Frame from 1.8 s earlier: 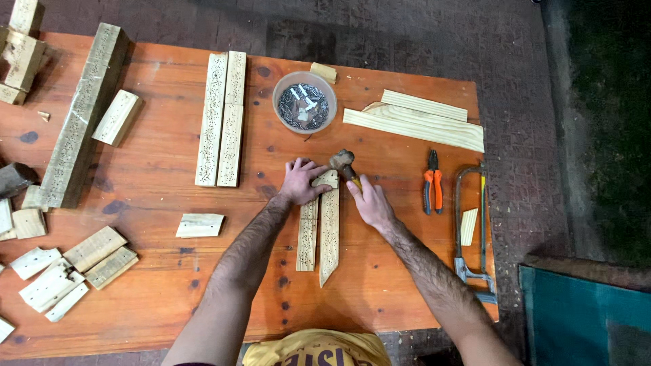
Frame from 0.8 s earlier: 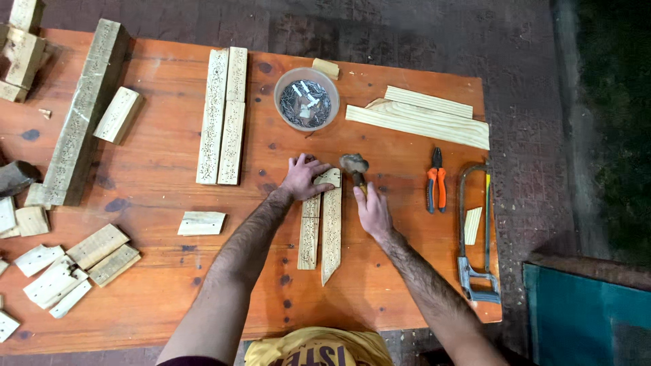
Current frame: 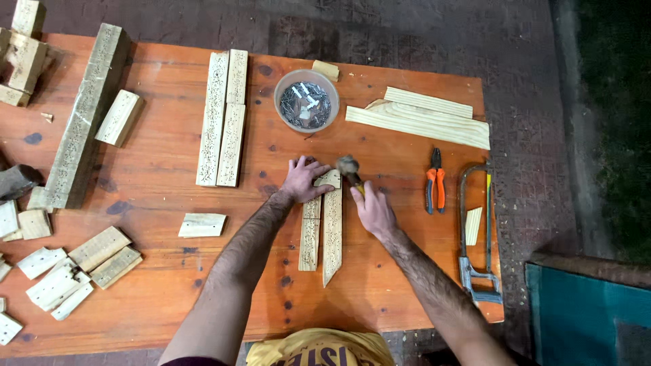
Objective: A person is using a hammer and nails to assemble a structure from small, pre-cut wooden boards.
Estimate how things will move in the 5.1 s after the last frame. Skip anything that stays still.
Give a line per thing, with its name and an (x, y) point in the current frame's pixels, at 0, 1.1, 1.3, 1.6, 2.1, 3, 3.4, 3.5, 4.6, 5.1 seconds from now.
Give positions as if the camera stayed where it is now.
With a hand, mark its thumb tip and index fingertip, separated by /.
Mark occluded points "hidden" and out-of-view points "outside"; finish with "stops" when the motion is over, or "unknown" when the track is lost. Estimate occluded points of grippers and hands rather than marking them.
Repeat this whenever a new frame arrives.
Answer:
yellow-handled hammer: (355, 180) (368, 186) (364, 188) (348, 187) (338, 189) (338, 188) (334, 191) (335, 187) (380, 199) (370, 195)
left hand: (332, 189)/(329, 169) (334, 196)/(332, 161) (324, 191)/(324, 161) (321, 192)/(319, 167) (320, 193)/(320, 171) (320, 188)/(320, 168) (320, 189)/(320, 167) (322, 190)/(319, 167) (322, 183)/(320, 173) (322, 181)/(319, 178)
right hand: (353, 191)/(361, 189) (365, 197)/(373, 194) (361, 200)/(368, 195) (344, 200)/(351, 194) (334, 200)/(342, 193) (336, 199)/(344, 193) (333, 200)/(343, 193) (334, 200)/(343, 192) (377, 208)/(379, 211) (368, 202)/(371, 208)

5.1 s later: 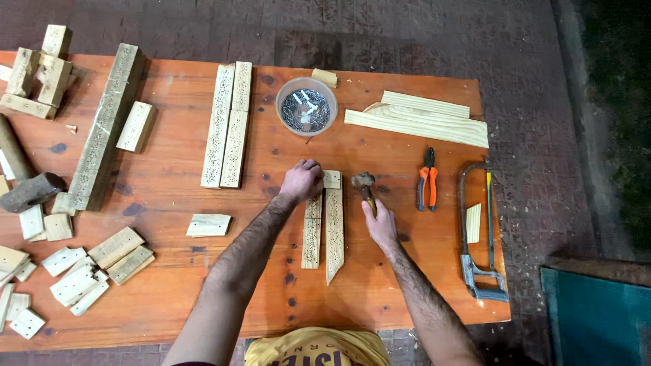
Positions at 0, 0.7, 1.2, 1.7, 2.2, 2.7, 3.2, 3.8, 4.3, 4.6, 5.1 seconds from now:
yellow-handled hammer: (367, 194) (366, 192) (360, 196) (355, 197) (354, 195) (355, 192) (355, 193) (337, 191) (282, 201) (299, 200) (369, 201)
small thin wooden slat: (210, 224) (210, 224) (210, 224) (210, 224) (210, 224) (210, 224) (210, 224) (210, 224) (218, 226) (240, 209) (326, 198)
left hand: (320, 181)/(318, 178) (330, 192)/(328, 172) (332, 191)/(331, 171) (330, 192)/(330, 171) (323, 190)/(321, 173) (323, 191)/(326, 172) (324, 195)/(328, 171) (233, 213)/(238, 199) (204, 243)/(208, 215) (231, 227)/(227, 201) (314, 213)/(318, 190)
right hand: (365, 200)/(369, 207) (363, 200)/(364, 212) (338, 215)/(354, 212) (336, 215)/(350, 213) (336, 214)/(351, 212) (336, 212)/(349, 208) (336, 213)/(349, 207) (323, 211)/(334, 207) (274, 222)/(282, 217) (292, 213)/(298, 209) (363, 210)/(373, 210)

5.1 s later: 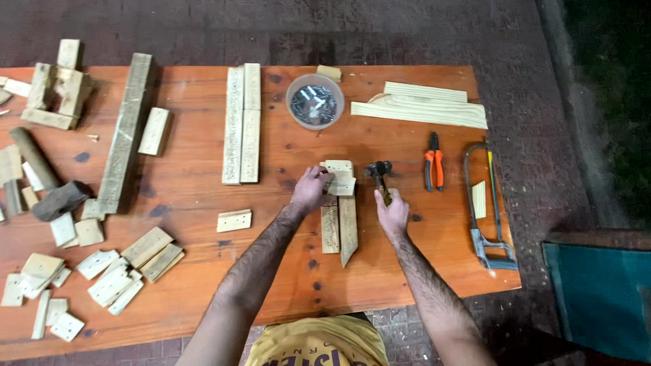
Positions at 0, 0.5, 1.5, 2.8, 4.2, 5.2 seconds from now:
left hand: (330, 199)/(332, 177) (332, 199)/(331, 176) (342, 187)/(333, 166) (323, 115)/(324, 113) (322, 107)/(324, 104) (327, 107)/(332, 106)
right hand: (377, 192)/(386, 191) (381, 186)/(389, 186) (376, 182)/(386, 178) (334, 107)/(333, 109) stops

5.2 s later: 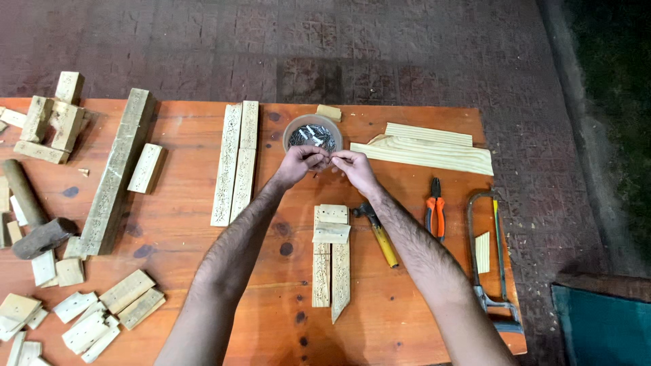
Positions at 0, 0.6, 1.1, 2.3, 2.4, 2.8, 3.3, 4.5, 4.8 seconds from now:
left hand: (323, 155)/(328, 154) (322, 215)/(320, 209) (317, 230)/(318, 225) (319, 232)/(320, 230) stops
right hand: (333, 159)/(330, 154) (339, 217)/(338, 210) (344, 235)/(341, 231) (343, 236)/(341, 235) stops

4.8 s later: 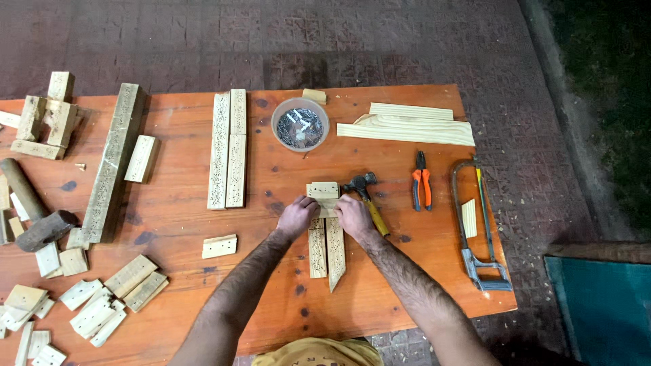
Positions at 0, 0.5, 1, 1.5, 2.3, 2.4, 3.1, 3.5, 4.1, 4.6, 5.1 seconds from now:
yellow-handled hammer: (368, 200) (368, 200) (368, 200) (368, 200) (367, 198) (367, 196) (371, 193) (351, 214) (351, 220) (354, 216) (375, 224)
left hand: (315, 210)/(315, 210) (316, 209)/(314, 209) (317, 208)/(314, 210) (315, 208)/(313, 206) (329, 219)/(332, 203) (329, 217)/(331, 203) (328, 218)/(329, 198) stops
right hand: (336, 212)/(337, 212) (336, 211)/(334, 210) (336, 212)/(335, 211) (334, 211)/(335, 205) (368, 211)/(374, 201) (370, 211)/(376, 199) (375, 207)/(372, 212) (351, 225)/(356, 227) (350, 232)/(358, 237) (356, 228)/(355, 240) (364, 228)/(362, 235)

